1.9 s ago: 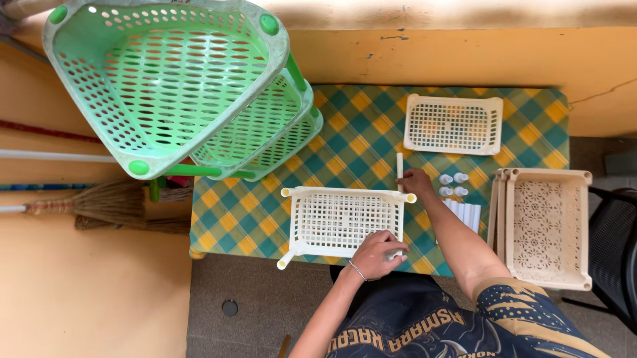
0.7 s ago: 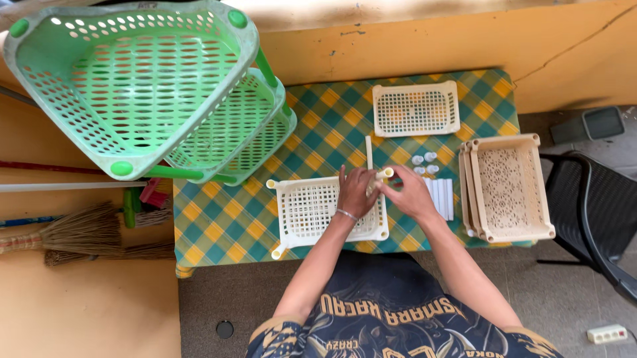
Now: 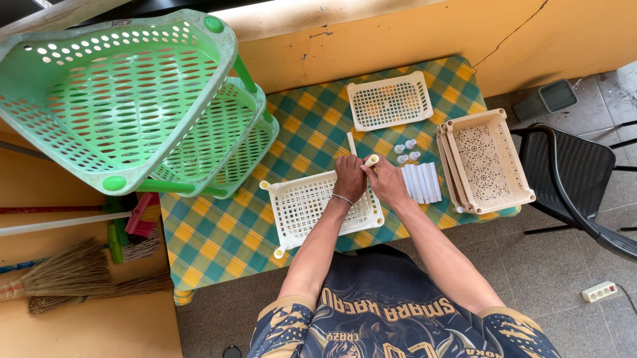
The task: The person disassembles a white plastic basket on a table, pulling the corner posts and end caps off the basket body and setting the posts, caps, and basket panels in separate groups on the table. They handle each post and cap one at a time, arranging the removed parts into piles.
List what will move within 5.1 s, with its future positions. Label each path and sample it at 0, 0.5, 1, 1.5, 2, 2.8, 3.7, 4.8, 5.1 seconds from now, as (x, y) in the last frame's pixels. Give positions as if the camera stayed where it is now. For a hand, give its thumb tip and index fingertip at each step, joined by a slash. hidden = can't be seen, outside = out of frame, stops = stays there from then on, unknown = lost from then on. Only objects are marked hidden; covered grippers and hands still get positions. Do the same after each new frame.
cream plastic post: (369, 163) (370, 163) (371, 159) (394, 160) (376, 159) (361, 149) (347, 153) stops
left hand: (367, 168)/(364, 163) (367, 166)/(366, 157) (373, 162)/(368, 155) (370, 178)/(361, 167) (329, 229)/(325, 226) (284, 264)/(281, 265) (278, 191)/(271, 182) (278, 185)/(276, 181) (278, 186)/(270, 176)
right hand: (364, 166)/(368, 161) (364, 167)/(368, 161) (367, 161)/(370, 155) (387, 173)/(389, 164) (372, 170)/(380, 167) (361, 157)/(365, 154) (263, 196)/(266, 179) (264, 186)/(275, 180) (254, 184)/(262, 181)

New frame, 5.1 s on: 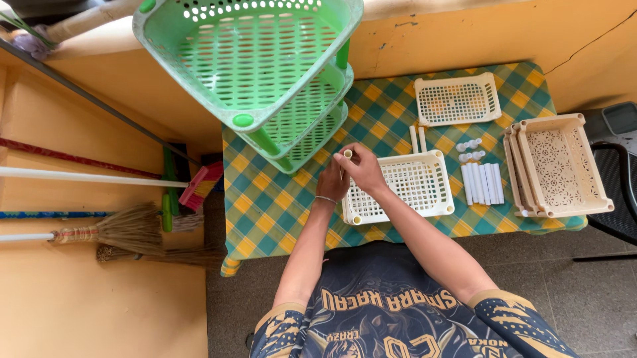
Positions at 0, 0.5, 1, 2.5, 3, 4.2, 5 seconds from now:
cream plastic post: (347, 157) (348, 158) (348, 157) (349, 157) (351, 159) (447, 116) (439, 147)
left hand: (349, 165)/(343, 155) (349, 171)/(348, 162) (350, 168)/(347, 168) (349, 168)/(349, 165) (351, 173)/(349, 167) (354, 170)/(347, 163) (367, 235)/(354, 221)
right hand: (337, 156)/(341, 155) (332, 144)/(347, 163) (330, 160)/(346, 164) (330, 155)/(345, 164) (332, 152)/(350, 165) (440, 113)/(443, 107) (430, 150)/(439, 147)

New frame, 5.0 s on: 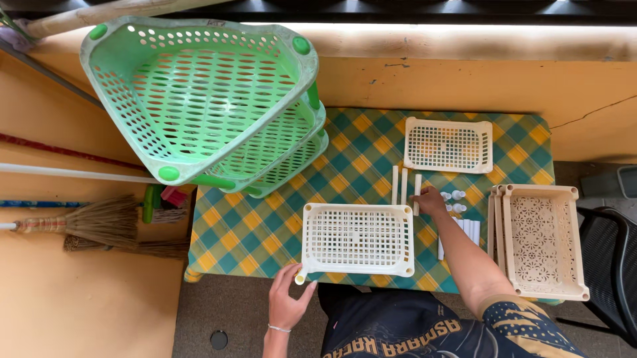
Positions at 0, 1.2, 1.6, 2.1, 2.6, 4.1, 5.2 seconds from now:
cream plastic post: (302, 275) (301, 267) (306, 267) (305, 267) (308, 262) (310, 263) (318, 263)
left hand: (310, 284)/(300, 266) (307, 262)/(301, 260) (313, 264)/(303, 258) (312, 260)/(305, 238) (318, 260)/(321, 255) (320, 259)/(322, 252) (323, 260)/(325, 255)
right hand: (407, 195)/(417, 193) (408, 191)/(410, 192) (384, 211)/(383, 201) (288, 266)/(296, 264) (294, 260)/(311, 266) (294, 261)/(312, 266) (296, 265)/(320, 267)

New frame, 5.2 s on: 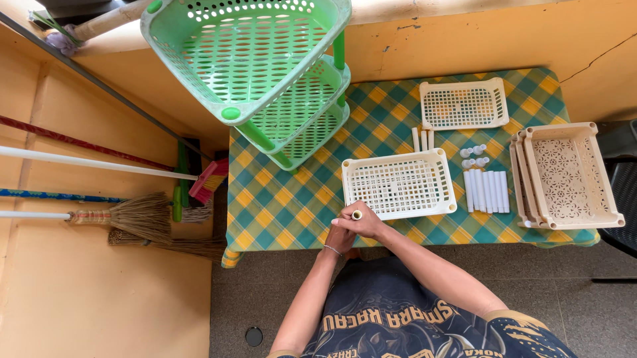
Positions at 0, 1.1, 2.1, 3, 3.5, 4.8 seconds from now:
cream plastic post: (356, 215) (446, 154) (437, 150) stops
white lattice basket tray: (399, 185) (399, 185) (399, 185) (389, 188) (388, 192) (389, 196)
left hand: (358, 220)/(359, 217) (337, 195)/(334, 195) (330, 199)/(331, 203) (342, 173)/(342, 155) (350, 169)/(352, 161) (350, 172)/(353, 164)
right hand: (335, 222)/(358, 222) (443, 148)/(442, 148) (430, 146)/(438, 138) (429, 171)/(425, 159) (428, 164)/(424, 155) (434, 164)/(425, 156)

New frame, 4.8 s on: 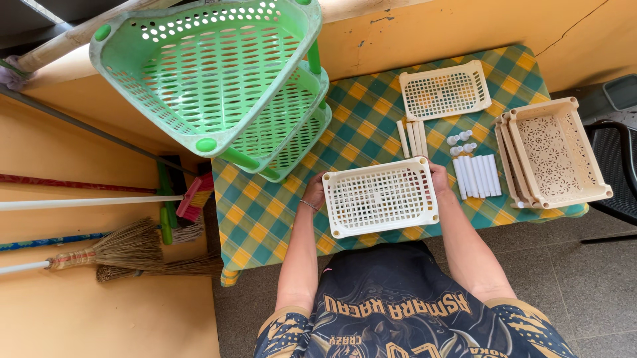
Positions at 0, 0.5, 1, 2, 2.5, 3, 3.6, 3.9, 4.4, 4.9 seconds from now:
left hand: (338, 176)/(340, 168) (320, 156)/(333, 164) (319, 147)/(327, 168) (305, 183)/(322, 189) (315, 202)/(338, 201) (314, 200)/(342, 201) (320, 209)/(337, 210) (321, 208)/(339, 212) (313, 205)/(340, 205) (327, 208)/(342, 210)
right hand: (421, 158)/(411, 150) (422, 157)/(411, 151) (421, 157)/(410, 150) (446, 176)/(430, 179) (438, 194)/(421, 190) (440, 191)/(418, 188) (438, 199)/(421, 193) (434, 201)/(419, 195) (442, 197)/(422, 191) (444, 188)/(445, 189)

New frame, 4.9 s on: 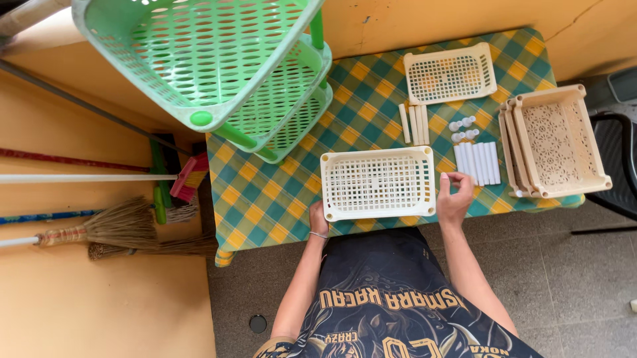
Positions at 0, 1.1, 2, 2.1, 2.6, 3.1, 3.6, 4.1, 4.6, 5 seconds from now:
left hand: (324, 191)/(339, 194) (342, 192)/(335, 185) (306, 178)/(311, 184) (304, 167)/(305, 175) (425, 220)/(444, 201) (416, 224)/(429, 200) (430, 208)/(427, 204) (431, 209)/(428, 206) (423, 211)/(428, 208) (416, 216)/(428, 211)
right hand: (443, 174)/(444, 175) (329, 216)/(332, 216) (349, 206)/(349, 196) (389, 190)/(391, 183) (417, 211)/(421, 196) (403, 209)/(411, 189) (407, 203)/(416, 183) (407, 203)/(414, 185) (412, 194)/(414, 184) (407, 201)/(409, 188)

